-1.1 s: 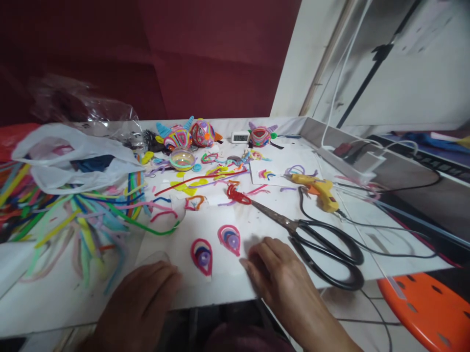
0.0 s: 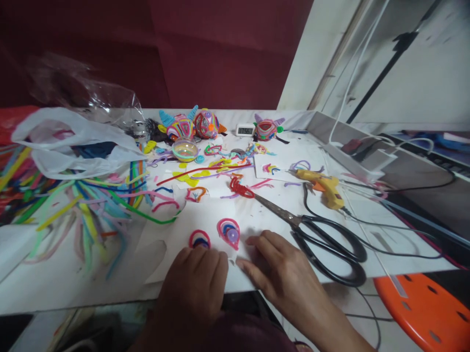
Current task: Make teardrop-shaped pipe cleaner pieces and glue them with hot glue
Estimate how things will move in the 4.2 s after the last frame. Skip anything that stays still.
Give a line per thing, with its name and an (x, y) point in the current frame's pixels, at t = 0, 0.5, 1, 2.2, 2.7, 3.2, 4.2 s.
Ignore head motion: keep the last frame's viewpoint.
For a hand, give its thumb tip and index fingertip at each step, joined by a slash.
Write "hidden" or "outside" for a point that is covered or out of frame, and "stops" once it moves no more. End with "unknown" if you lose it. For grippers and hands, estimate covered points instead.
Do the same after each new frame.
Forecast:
white paper with two pink teardrop pipe cleaner pieces: (208, 236) (204, 237) (200, 241) (198, 245) (187, 264) (174, 279) (189, 270)
left hand: (220, 265)/(225, 259) (209, 273)/(215, 262) (203, 286)/(206, 272) (194, 279)/(198, 269) (188, 325)/(192, 325) unknown
right hand: (242, 261)/(244, 248) (244, 248)/(246, 249) (240, 234)/(234, 237) (223, 218)/(223, 213) (212, 233)/(216, 228) (205, 253)/(208, 247) (218, 244)/(217, 237)

